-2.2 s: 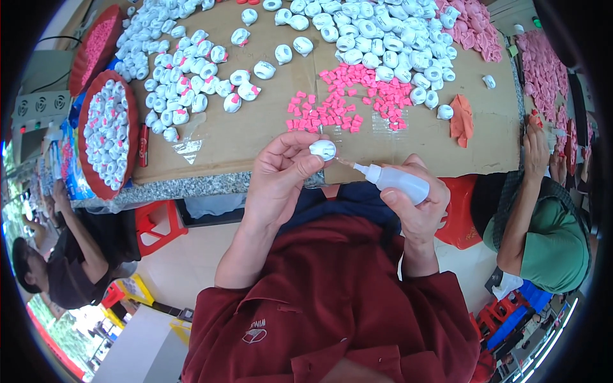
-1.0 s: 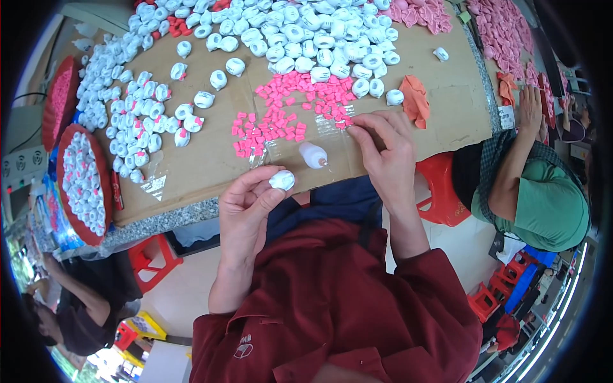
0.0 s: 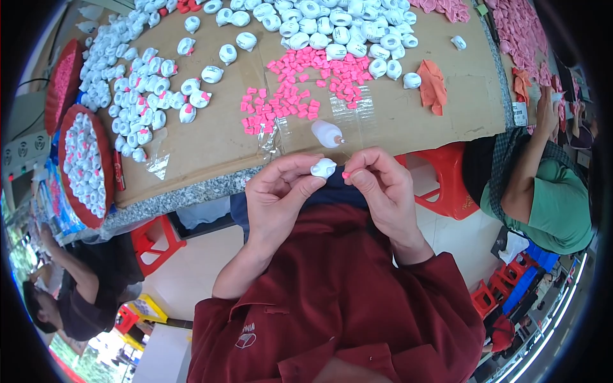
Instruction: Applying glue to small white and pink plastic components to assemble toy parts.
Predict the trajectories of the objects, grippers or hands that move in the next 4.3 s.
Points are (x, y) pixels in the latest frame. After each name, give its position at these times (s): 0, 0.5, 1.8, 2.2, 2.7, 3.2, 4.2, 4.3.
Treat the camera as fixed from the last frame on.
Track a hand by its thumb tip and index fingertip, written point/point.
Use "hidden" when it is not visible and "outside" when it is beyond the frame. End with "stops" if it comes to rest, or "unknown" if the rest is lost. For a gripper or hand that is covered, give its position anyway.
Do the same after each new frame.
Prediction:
translucent glue bottle: (328, 134) (328, 134) (328, 134) (326, 136) (357, 143) (376, 157) (361, 168) (360, 169)
white plastic toy part: (323, 169) (332, 169) (266, 154) (245, 141) (221, 126) (199, 112) stops
white plastic toy part: (228, 54) (228, 54) (228, 54) (221, 54) (262, 82) (263, 120) (278, 147) (278, 148)
small pink plastic piece: (346, 175) (344, 173) (277, 154) hidden hidden hidden hidden hidden
left hand: (317, 180)/(314, 158) (329, 182)/(325, 163) (266, 162)/(261, 150) (225, 64)/(219, 45) (260, 72)/(253, 58) (262, 137)/(264, 114) (288, 161)/(278, 131) (287, 161)/(279, 131)
right hand: (354, 173)/(348, 170) (356, 169)/(349, 164) (335, 179)/(344, 166) (326, 150)/(337, 119) (347, 151)/(352, 121) (358, 170)/(372, 133) (353, 178)/(354, 149) (351, 181)/(355, 150)

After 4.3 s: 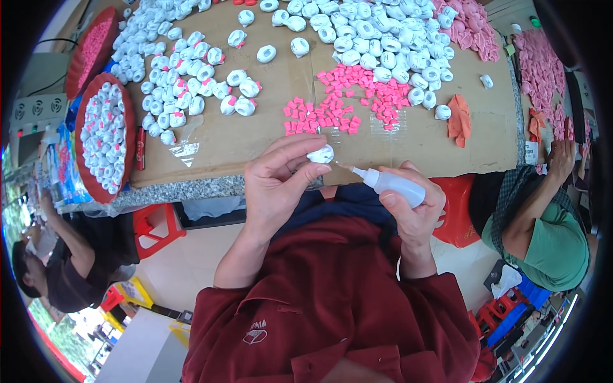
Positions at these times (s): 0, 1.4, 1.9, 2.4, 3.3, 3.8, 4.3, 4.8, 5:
translucent glue bottle: (395, 186) (368, 150) (368, 150) (368, 150) (405, 185) (402, 184) (401, 184) (365, 152) (366, 153)
white plastic toy part: (321, 154) (350, 180) (356, 189) (293, 158) (254, 118) stops
white plastic toy part: (300, 46) (300, 46) (300, 46) (300, 46) (318, 141) (325, 155) (320, 152) (317, 166) (322, 170)
small pink plastic piece: hidden (374, 173) (364, 187) (299, 155) (262, 122) stops
left hand: (323, 168)/(320, 139) (345, 192)/(345, 167) (351, 198)/(354, 181) (289, 165)/(288, 150) (310, 151)/(309, 120) (322, 168)/(321, 137) (320, 167)/(317, 137) (318, 183)/(314, 154) (319, 183)/(316, 154)
right hand: (380, 196)/(387, 168) (385, 176)/(385, 169) (371, 190)/(374, 181) (359, 187)/(367, 182) (387, 194)/(403, 161) (389, 193)/(390, 163) (385, 193)/(390, 166) (363, 165)/(374, 141) (394, 144)/(402, 130)

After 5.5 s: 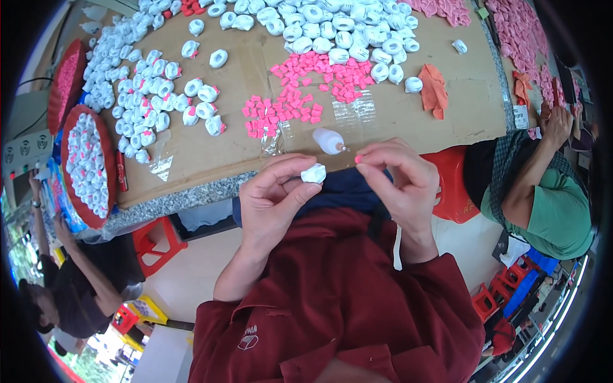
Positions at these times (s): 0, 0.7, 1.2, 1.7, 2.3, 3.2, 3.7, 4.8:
translucent glue bottle: (329, 142) (329, 142) (329, 142) (329, 142) (354, 146) (366, 137) (366, 138) (369, 167)
white plastic toy part: (313, 174) (328, 183) (310, 190) hidden hidden hidden hidden hidden
white plastic toy part: (218, 58) (218, 58) (218, 58) (218, 58) (233, 72) (233, 84) (232, 91) (280, 140)
small pink plastic piece: (358, 160) (338, 183) hidden hidden hidden hidden hidden hidden
left hand: (314, 188)/(310, 160) (327, 193)/(331, 172) (311, 195)/(316, 180) (236, 115)/(224, 87) (231, 87)/(235, 69) (261, 58)/(250, 26) (240, 101)/(236, 79) (275, 152)/(277, 123)
right hand: (366, 165)/(368, 157) (348, 182)/(347, 170) (328, 186)/(329, 182) (334, 169)/(354, 138) (345, 155)/(353, 129) (358, 148)/(368, 120) (358, 150)/(370, 116) (357, 179)/(360, 145)

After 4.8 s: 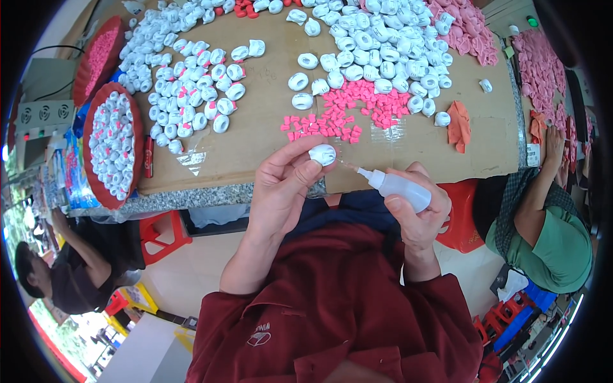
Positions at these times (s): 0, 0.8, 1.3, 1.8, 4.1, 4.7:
translucent glue bottle: (400, 190) (397, 171) (369, 157) (369, 157) (395, 185) (383, 164)
white plastic toy part: (323, 154) (315, 169) (332, 178) (357, 190) (265, 98) (265, 98)
white plastic toy part: (303, 101) (303, 101) (303, 101) (303, 101) (319, 149) (311, 161)
small pink plastic piece: hidden hidden (394, 122) (381, 192) hidden hidden
left hand: (314, 164)/(318, 137) (306, 177)/(310, 152) (321, 186)/(326, 161) (346, 197)/(349, 173) (308, 155)/(315, 133) (303, 168)/(308, 146)
right hand: (386, 199)/(391, 168) (384, 177)/(396, 152) (406, 133)/(406, 123) (389, 192)/(392, 181) (378, 196)/(387, 176) (375, 175)/(386, 150)

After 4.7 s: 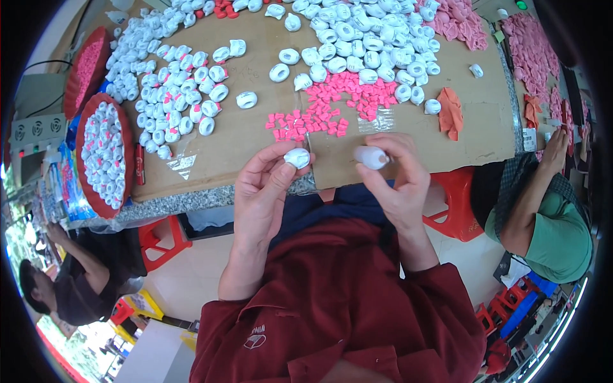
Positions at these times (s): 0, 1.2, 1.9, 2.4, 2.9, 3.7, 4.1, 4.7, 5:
translucent glue bottle: (371, 157) (353, 151) (353, 151) (379, 161) (386, 179) (398, 166) (363, 148) stops
white plastic toy part: (297, 158) (345, 188) (283, 149) (254, 120) stops
white plastic toy part: (280, 73) (280, 73) (280, 73) (278, 77) (304, 151) (306, 155) (313, 167) (351, 190) (352, 194)
small pink plastic piece: hidden (352, 193) (293, 149) hidden hidden hidden hidden hidden hidden
small pink plastic piece: hidden hidden hidden hidden hidden hidden hidden (373, 185) (361, 193)
left hand: (290, 166)/(294, 143) (334, 195)/(337, 174) (281, 159)/(280, 145) (283, 94)/(278, 73) (297, 159)/(297, 133) (300, 164)/(299, 140) (305, 176)/(304, 152) (344, 199)/(343, 177) (349, 205)/(349, 183)
right hand: (365, 168)/(374, 142) (362, 194)/(367, 181) (364, 181)/(368, 173) (366, 173)/(379, 148) (369, 190)/(380, 162) (381, 179)/(393, 151) (375, 155)/(383, 133) (386, 185)/(389, 178) (369, 198)/(371, 187)

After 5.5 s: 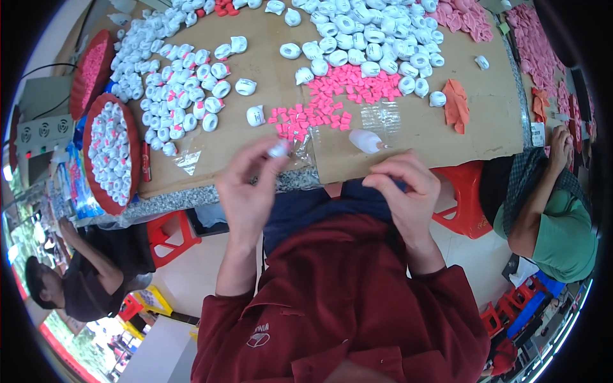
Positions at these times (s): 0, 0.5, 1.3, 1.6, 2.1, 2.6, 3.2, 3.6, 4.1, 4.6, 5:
translucent glue bottle: (366, 142) (391, 151) (407, 185) (398, 185) (396, 179) (389, 158) (366, 152) stops
white plastic toy part: (279, 148) (240, 92) stops
white plastic toy part: (304, 76) (296, 80) (314, 159) (315, 156) (313, 153) (311, 160) (318, 164) (358, 205) (363, 187) (365, 192) (332, 183)
small pink plastic piece: hidden hidden hidden hidden hidden hidden hidden hidden (382, 193) (371, 193) (340, 185)
left hand: (286, 160)/(278, 143) (303, 93)/(302, 71) (308, 172)/(315, 137) (317, 173)/(306, 145) (317, 171)/(303, 146) (313, 176)/(302, 152) (313, 175)/(306, 155) (351, 212)/(359, 193) (357, 200)/(357, 177) (361, 201)/(362, 184) (320, 187)/(319, 175)
right hand: (369, 181)/(377, 168) (378, 162)/(391, 135) (385, 196)/(397, 163) (386, 197)/(388, 165) (380, 190)/(385, 166) (377, 169)/(386, 138) (367, 120)/(359, 107) (377, 119)/(370, 111) (392, 191)/(389, 186) (375, 193)/(381, 185) (364, 189)/(371, 181)

